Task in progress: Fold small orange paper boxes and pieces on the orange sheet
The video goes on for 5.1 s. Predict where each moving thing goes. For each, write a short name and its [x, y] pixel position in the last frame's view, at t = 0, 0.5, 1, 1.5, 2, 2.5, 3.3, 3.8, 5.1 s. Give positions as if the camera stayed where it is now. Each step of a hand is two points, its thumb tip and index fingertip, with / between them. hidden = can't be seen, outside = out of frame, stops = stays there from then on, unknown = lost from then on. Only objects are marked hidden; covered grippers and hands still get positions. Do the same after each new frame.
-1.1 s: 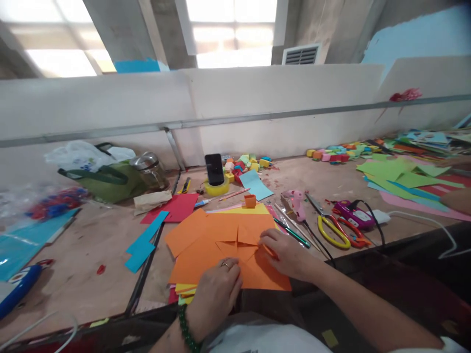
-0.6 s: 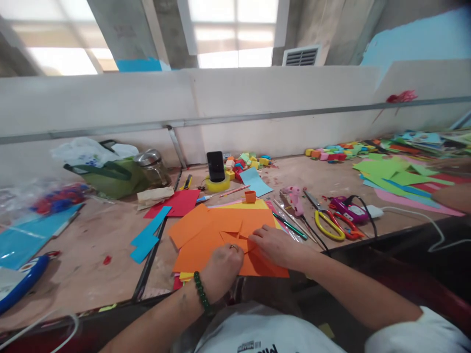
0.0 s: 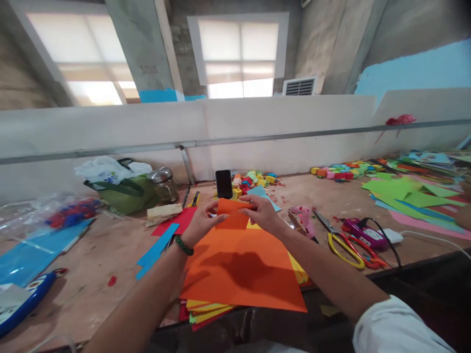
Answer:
folded orange paper piece: [232, 209] [238, 231] [252, 248] [252, 246] [253, 246] [257, 249] [257, 251] [257, 253] [252, 253]
left hand: [229, 215]/[227, 203] [227, 238]/[243, 235] [246, 268]/[243, 270] [241, 254]/[247, 255] [251, 268]/[249, 268] [253, 260]/[253, 248] [251, 253]/[250, 254] [252, 252]/[263, 236] [252, 253]/[263, 235]
right hand: [238, 213]/[236, 207] [250, 236]/[243, 238] [270, 266]/[262, 265] [265, 261]/[259, 257] [271, 267]/[265, 270] [281, 256]/[265, 254] [281, 259]/[264, 258] [275, 265]/[261, 262] [264, 272]/[258, 272]

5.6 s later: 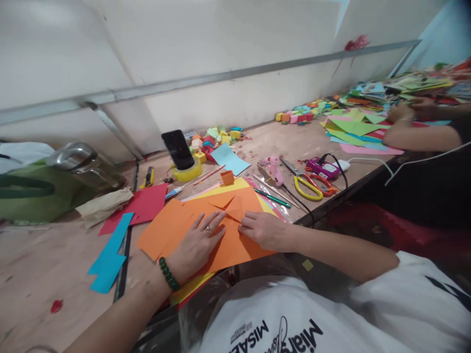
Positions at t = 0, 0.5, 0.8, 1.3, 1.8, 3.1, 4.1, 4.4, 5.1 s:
folded orange paper piece: [230, 214] [224, 216] [225, 214] [198, 192] [192, 202] [195, 195] [179, 187] [200, 196] [195, 199]
left hand: [209, 239]/[227, 233] [216, 234]/[217, 233] [216, 227]/[220, 227] [199, 207]/[182, 183] [194, 210]/[197, 198] [195, 202]/[197, 201] [177, 197]/[182, 198] [197, 205]/[202, 206] [194, 204]/[200, 204]
right hand: [247, 234]/[243, 232] [241, 225]/[232, 217] [237, 229]/[229, 216] [209, 197]/[206, 198] [202, 208]/[197, 179] [201, 198]/[208, 183] [218, 172]/[211, 176] [200, 200]/[203, 196] [199, 203]/[200, 199]

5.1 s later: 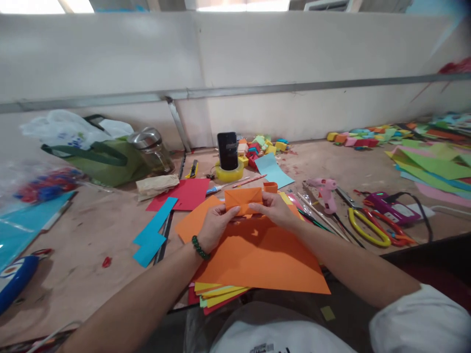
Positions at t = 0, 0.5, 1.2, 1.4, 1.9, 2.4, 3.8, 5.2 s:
left hand: [245, 207]/[244, 207] [244, 205]/[244, 208] [244, 206]/[242, 205] [244, 206]/[241, 205] [244, 205]/[242, 204] [242, 203]/[242, 203] [232, 197]/[235, 210] [242, 205]/[239, 206]
right hand: [248, 206]/[245, 202] [248, 207]/[243, 202] [250, 205]/[246, 204] [249, 205]/[245, 204] [251, 206]/[245, 205] [251, 207]/[246, 206] [261, 211]/[248, 209] [250, 204]/[246, 201]

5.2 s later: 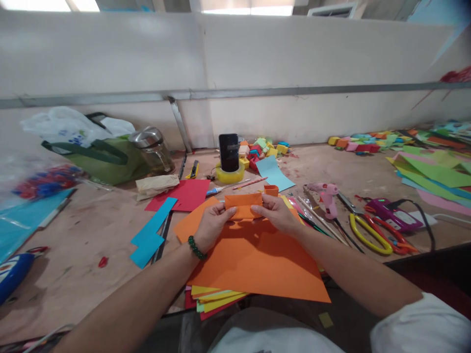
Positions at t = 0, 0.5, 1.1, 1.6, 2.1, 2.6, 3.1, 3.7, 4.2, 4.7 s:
folded orange paper piece: [243, 206] [243, 211] [243, 208] [244, 210] [246, 207] [239, 207] [245, 216] [249, 219] [251, 221] [253, 229]
left hand: [241, 208]/[239, 208] [240, 207]/[239, 207] [238, 209]/[237, 205] [237, 215]/[241, 202] [235, 201]/[235, 211] [239, 207]/[237, 211] [247, 222]/[246, 200] [247, 216]/[243, 235] [252, 226]/[247, 236] [252, 229]/[244, 241]
right hand: [250, 207]/[246, 204] [253, 209]/[247, 204] [258, 209]/[249, 208] [256, 209]/[250, 208] [260, 211]/[253, 210] [257, 217]/[249, 214] [247, 227]/[247, 227] [252, 228]/[254, 230] [253, 232]/[260, 231] [256, 237]/[264, 239]

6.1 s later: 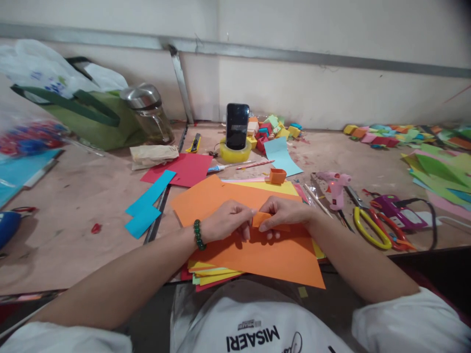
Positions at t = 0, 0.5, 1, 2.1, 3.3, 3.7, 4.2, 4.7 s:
folded orange paper piece: [260, 220] [259, 217] [260, 212] [258, 187] [257, 195] [257, 194] [254, 196] [249, 206]
left hand: [263, 217]/[249, 230] [266, 221]/[249, 225] [263, 212]/[246, 218] [253, 193]/[240, 199] [263, 208]/[256, 206] [259, 206]/[256, 210] [260, 206]/[257, 208] [261, 205]/[255, 215]
right hand: [259, 233]/[260, 235] [257, 231]/[261, 233] [256, 218]/[261, 227] [270, 193]/[276, 188] [264, 193]/[271, 182] [267, 189]/[272, 182] [263, 194]/[269, 182] [257, 192]/[265, 184]

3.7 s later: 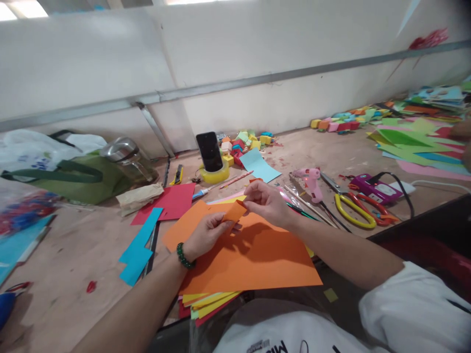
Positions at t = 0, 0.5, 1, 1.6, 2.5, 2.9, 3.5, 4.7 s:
folded orange paper piece: [235, 212] [232, 214] [231, 224] [233, 218] [240, 230] [239, 228] [236, 225] [235, 229]
left hand: [239, 223]/[240, 226] [238, 222]/[240, 224] [239, 221]/[240, 231] [243, 229]/[244, 237] [248, 241]/[242, 249] [246, 238]/[238, 250] [242, 236]/[238, 245] [242, 225]/[242, 235]
right hand: [240, 205]/[246, 197] [238, 210]/[243, 197] [234, 210]/[242, 199] [238, 219]/[240, 212] [246, 223]/[246, 223] [242, 214]/[248, 219] [242, 218]/[244, 207] [234, 210]/[243, 214]

